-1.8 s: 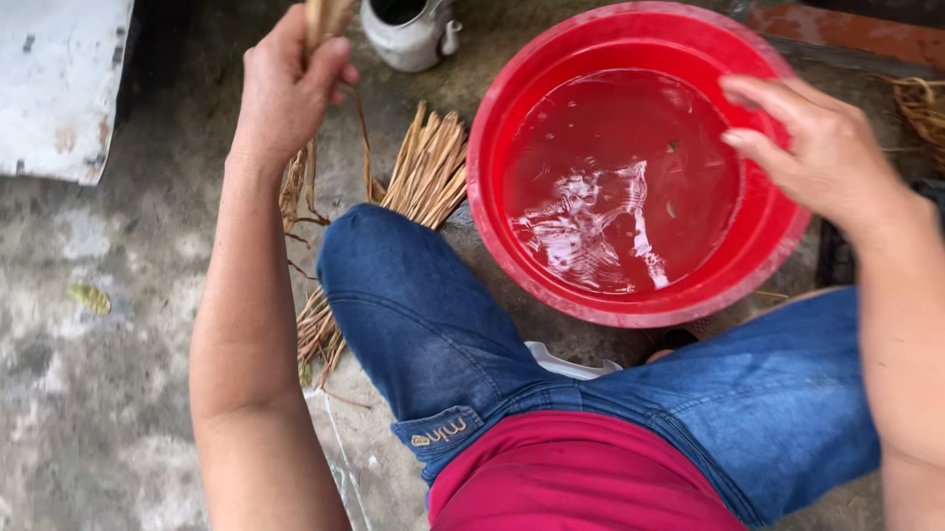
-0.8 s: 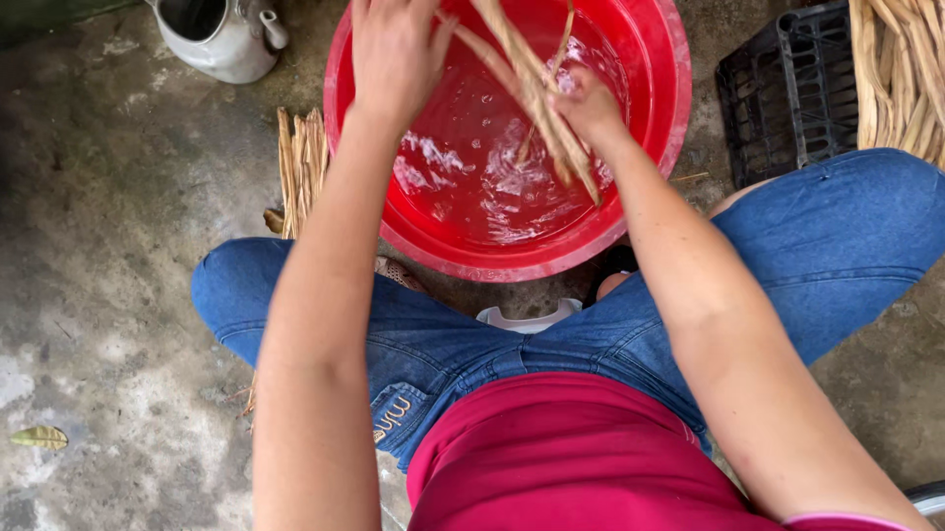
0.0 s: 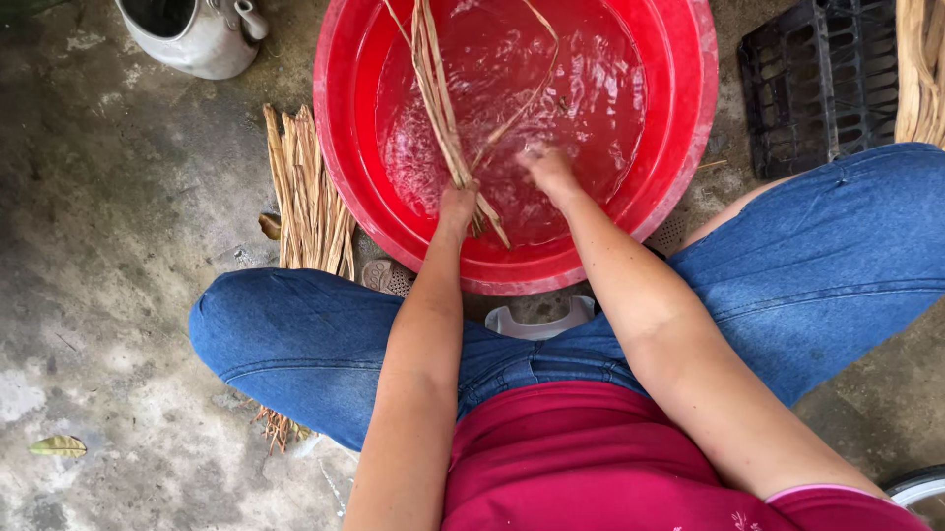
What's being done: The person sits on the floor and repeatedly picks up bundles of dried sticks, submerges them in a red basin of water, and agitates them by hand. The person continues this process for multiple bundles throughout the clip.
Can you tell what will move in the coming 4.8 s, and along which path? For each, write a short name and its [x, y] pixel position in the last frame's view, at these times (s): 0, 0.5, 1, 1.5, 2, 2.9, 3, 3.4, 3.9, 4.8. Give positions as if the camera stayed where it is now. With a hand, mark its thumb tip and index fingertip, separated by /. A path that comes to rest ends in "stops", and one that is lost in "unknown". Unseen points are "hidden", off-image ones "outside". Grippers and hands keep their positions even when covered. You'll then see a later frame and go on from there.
small bundle of dried tan stalks: [440, 111] [461, 115] [463, 113] [464, 114] [451, 111] [444, 109] [405, 116] [369, 120] [466, 155] [457, 159]
left hand: [491, 174]/[479, 175] [491, 185]/[478, 178] [474, 184]/[469, 178] [480, 165]/[480, 168] [462, 174]/[454, 173] [438, 178]/[439, 183] [397, 184]/[394, 185] [384, 176]/[381, 174] [459, 201]/[460, 209] [449, 198]/[449, 195]
right hand: [503, 158]/[503, 151] [535, 139]/[528, 139] [537, 147]/[535, 145] [539, 111]/[532, 114] [516, 161]/[517, 165] [576, 88]/[566, 97] [594, 76]/[585, 86] [507, 92]/[500, 108] [502, 118]/[496, 128] [488, 116]/[475, 135]

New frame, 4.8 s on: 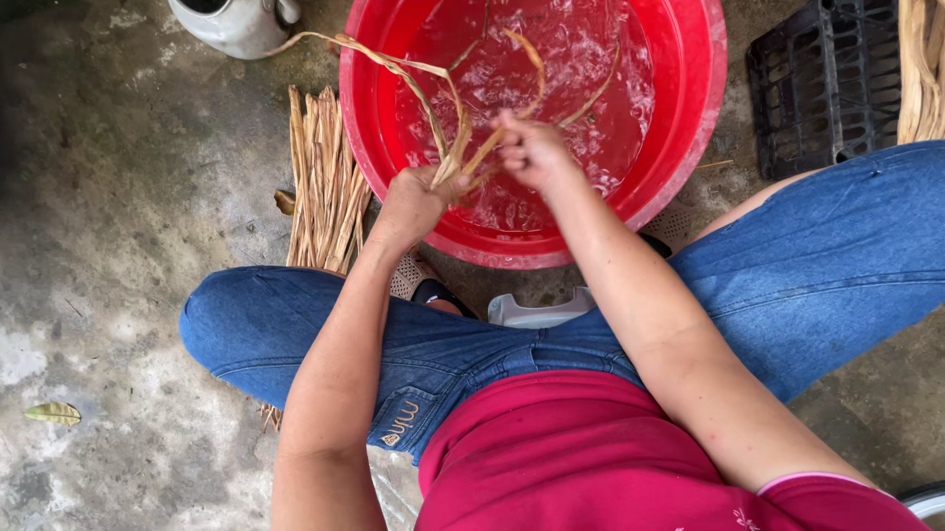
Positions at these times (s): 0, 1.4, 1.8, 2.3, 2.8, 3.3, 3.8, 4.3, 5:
small bundle of dried tan stalks: [472, 145] [483, 153] [493, 160] [469, 167] [464, 177] [479, 171] [466, 161] [465, 155] [510, 133]
left hand: [462, 179]/[462, 178] [474, 192]/[468, 189] [441, 203]/[442, 191] [448, 204]/[448, 192] [382, 205]/[385, 197] [485, 218]/[472, 213] [378, 198]/[381, 188] [412, 175]/[411, 158] [452, 135]/[425, 120]
right hand: [504, 107]/[491, 125] [486, 134]/[486, 144] [588, 104]/[583, 110] [477, 126]/[481, 143] [605, 116]/[598, 113] [454, 151]/[460, 142] [609, 116]/[605, 118] [435, 206]/[421, 152] [501, 153]/[496, 149]

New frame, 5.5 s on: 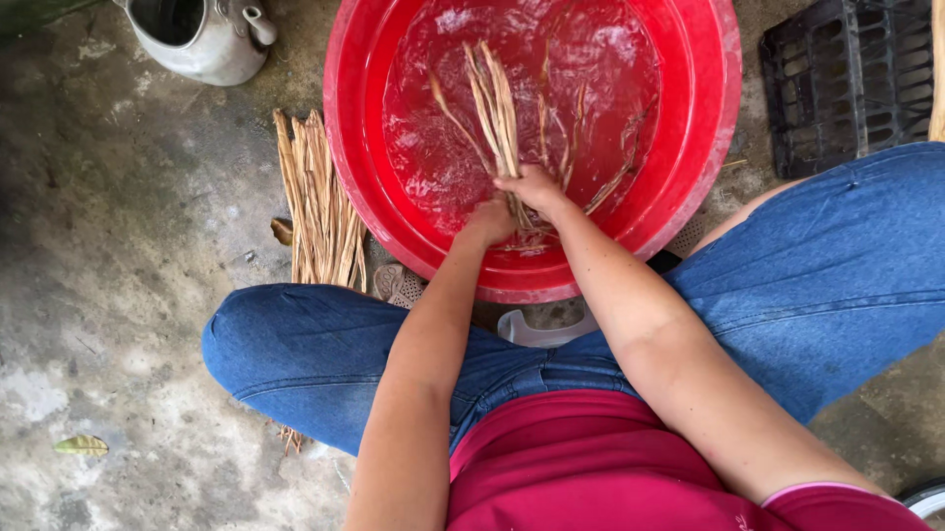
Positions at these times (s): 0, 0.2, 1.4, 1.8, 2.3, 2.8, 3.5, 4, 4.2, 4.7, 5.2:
small bundle of dried tan stalks: [506, 140] [520, 146] [526, 89] [493, 108] [499, 113] [497, 116] [501, 130] [503, 117] [520, 121] [499, 134] [522, 132]
left hand: [517, 212]/[505, 180] [518, 209]/[511, 195] [514, 113]/[522, 123] [500, 127]/[498, 132] [495, 126]/[509, 136] [501, 137]/[503, 128] [505, 139]/[510, 136] [508, 145]/[503, 133] [510, 152]/[507, 145] [493, 158]/[490, 148] [506, 169]/[498, 167]
right hand: [492, 170]/[496, 172] [512, 173]/[518, 191] [531, 70]/[533, 81] outside [522, 76]/[519, 85] outside [616, 5]/[599, 17] [513, 83]/[509, 89] [565, 33]/[555, 48] [516, 105]/[507, 98] [577, 33]/[572, 43]

